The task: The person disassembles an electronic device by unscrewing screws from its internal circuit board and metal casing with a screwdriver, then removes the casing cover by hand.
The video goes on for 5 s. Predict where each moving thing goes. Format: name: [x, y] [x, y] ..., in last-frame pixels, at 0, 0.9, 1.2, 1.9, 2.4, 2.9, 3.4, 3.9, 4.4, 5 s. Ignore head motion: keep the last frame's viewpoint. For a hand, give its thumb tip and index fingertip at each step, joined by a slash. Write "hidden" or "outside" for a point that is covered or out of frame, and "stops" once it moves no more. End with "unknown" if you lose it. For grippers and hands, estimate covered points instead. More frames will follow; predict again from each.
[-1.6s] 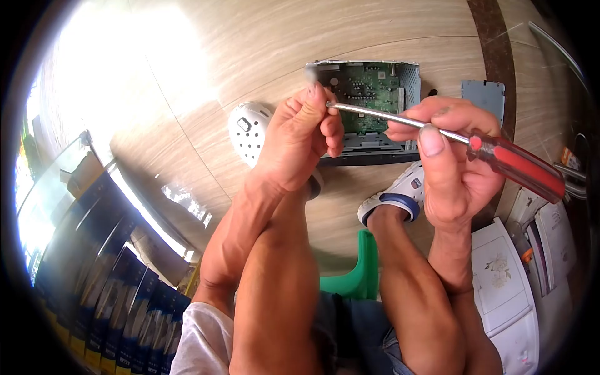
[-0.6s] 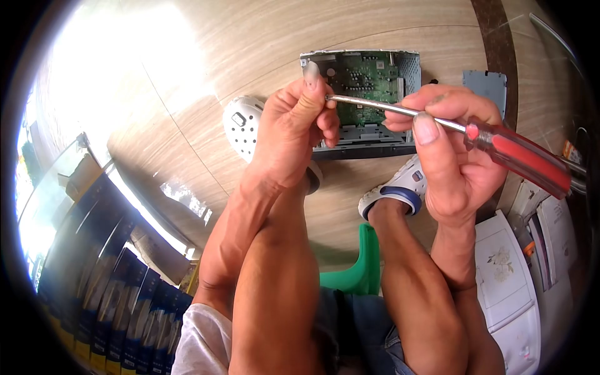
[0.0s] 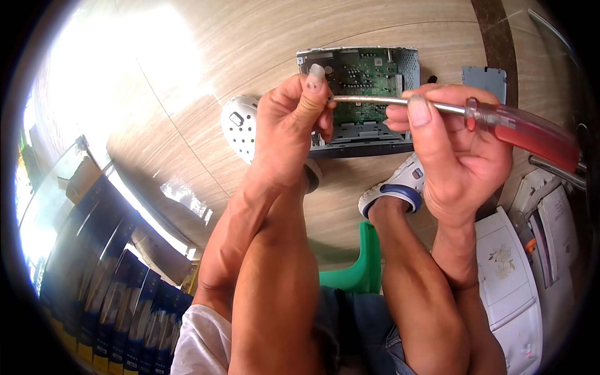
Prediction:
red-handled screwdriver: [473, 112] [415, 166] [404, 168] [423, 133] [374, 62] [385, 60] [364, 58] [347, 57] [338, 54] [336, 60]
left hand: [317, 75]/[328, 106] [306, 92]/[320, 121] [302, 95]/[320, 120] [305, 94]/[316, 128] [288, 117]/[292, 137] [323, 121]/[315, 105] [324, 117]/[321, 105] [324, 117]/[320, 113] [324, 118]/[319, 106] [322, 118]/[317, 105]
right hand: [418, 110]/[431, 88] [340, 134]/[329, 116] [333, 140]/[325, 119] [349, 106]/[336, 103] [327, 65]/[322, 72] [339, 61]/[332, 64] [322, 65]/[319, 67] [315, 69]/[316, 70] [324, 81]/[310, 64] [320, 75]/[314, 65]

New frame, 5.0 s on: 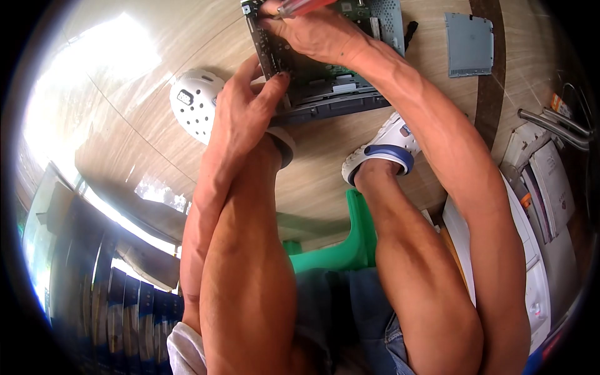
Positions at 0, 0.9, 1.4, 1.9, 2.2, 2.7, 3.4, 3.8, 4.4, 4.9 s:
red-handled screwdriver: [292, 7] [304, 7] outside [432, 24] [423, 21] [357, 24] [318, 28] [310, 32] [306, 31] [299, 29]
left hand: [282, 76]/[276, 62] [283, 78]/[272, 62] [281, 76]/[276, 64] [282, 74]/[281, 71] [287, 71]/[280, 70] [264, 76]/[256, 69] [271, 75]/[264, 69] stops
right hand: [274, 27]/[267, 17] [271, 17]/[272, 15] outside/[312, 7] [346, 9]/[334, 7] [342, 15]/[339, 11] [297, 22]/[301, 19] [280, 28]/[280, 19] [276, 36]/[273, 17] [275, 30]/[274, 22] [275, 29]/[275, 23]

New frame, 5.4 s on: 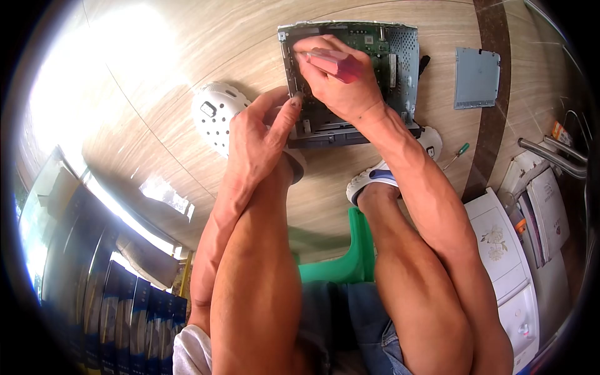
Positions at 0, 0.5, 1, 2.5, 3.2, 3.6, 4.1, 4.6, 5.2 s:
red-handled screwdriver: [322, 59] [322, 57] [320, 57] [305, 80] hidden hidden hidden hidden hidden
open metal device chassis with circuit board: [350, 84] [350, 84] [350, 84] [350, 84] [350, 84] [358, 103] [354, 101] [355, 106] [354, 108]
left hand: [297, 103]/[289, 94] [297, 102]/[289, 94] [297, 102]/[288, 95] [295, 90]/[296, 56] [309, 93]/[291, 77] [311, 96]/[293, 78] [309, 95]/[291, 76] [309, 93]/[296, 85] [310, 94]/[296, 83]
right hand: [305, 62]/[303, 51] [304, 57]/[303, 51] [303, 58]/[304, 55] [278, 101]/[254, 73] [312, 56]/[267, 17] [311, 74]/[287, 61] [319, 109]/[307, 97] [323, 100]/[316, 88] [312, 102]/[308, 93]

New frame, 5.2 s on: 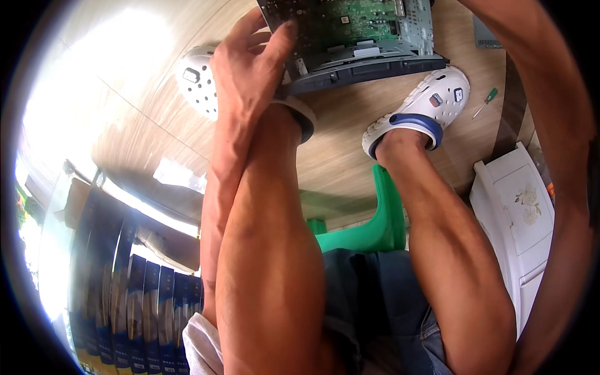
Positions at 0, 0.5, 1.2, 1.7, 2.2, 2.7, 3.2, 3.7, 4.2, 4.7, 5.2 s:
right hand: [268, 6]/outside [254, 0]/outside unknown

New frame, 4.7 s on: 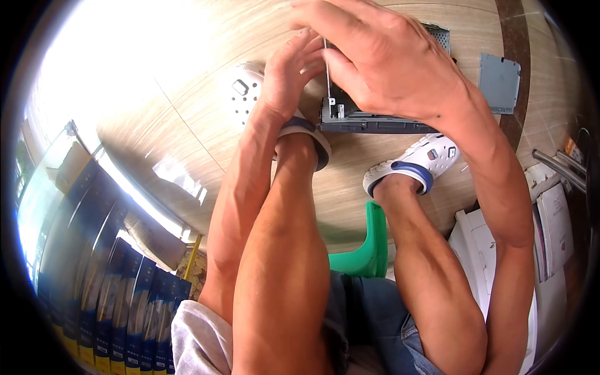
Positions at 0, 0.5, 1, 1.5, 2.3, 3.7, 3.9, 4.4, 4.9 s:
red-handled screwdriver: hidden hidden hidden hidden hidden [511, 146] [513, 137] [476, 98] [466, 106]
right hand: [319, 32]/[312, 15] [324, 41]/[307, 16] [326, 46]/[301, 22] [323, 41]/[309, 23] [338, 38]/[330, 24] [521, 140]/[523, 133] [520, 126]/[520, 118] [457, 67]/[466, 65] [450, 72]/[454, 65]

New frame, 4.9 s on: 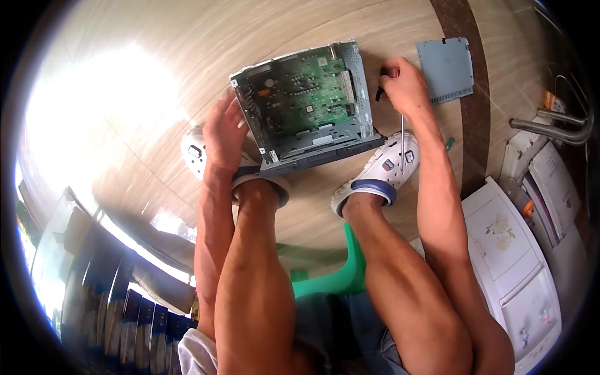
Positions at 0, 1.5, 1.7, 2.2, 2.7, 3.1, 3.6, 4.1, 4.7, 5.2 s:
red-handled screwdriver: [401, 108] [381, 81] [377, 82] [371, 79] stops
open metal device chassis with circuit board: [304, 106] [304, 106] [304, 106] [304, 106] [303, 105] [321, 113] [315, 98] [291, 74] [267, 65] [276, 68]
small black part: [381, 84] [367, 68] stops
left hand: [225, 100]/[240, 88] [238, 100]/[242, 89] [237, 100]/[243, 90] [231, 97]/[245, 87] [232, 95]/[251, 86] [224, 101]/[250, 86] [225, 133]/[240, 104] [273, 116]/[216, 83] [236, 102]/[229, 78] [237, 103]/[233, 75]
right hand: [382, 77]/[387, 67] [373, 57]/[376, 50] [371, 57]/[375, 49] [371, 53]/[380, 48] [358, 97]/[358, 80] [375, 130]/[368, 124] [368, 133]/[361, 122] [328, 116]/[326, 107] [294, 111]/[296, 118] [294, 119]/[303, 122]

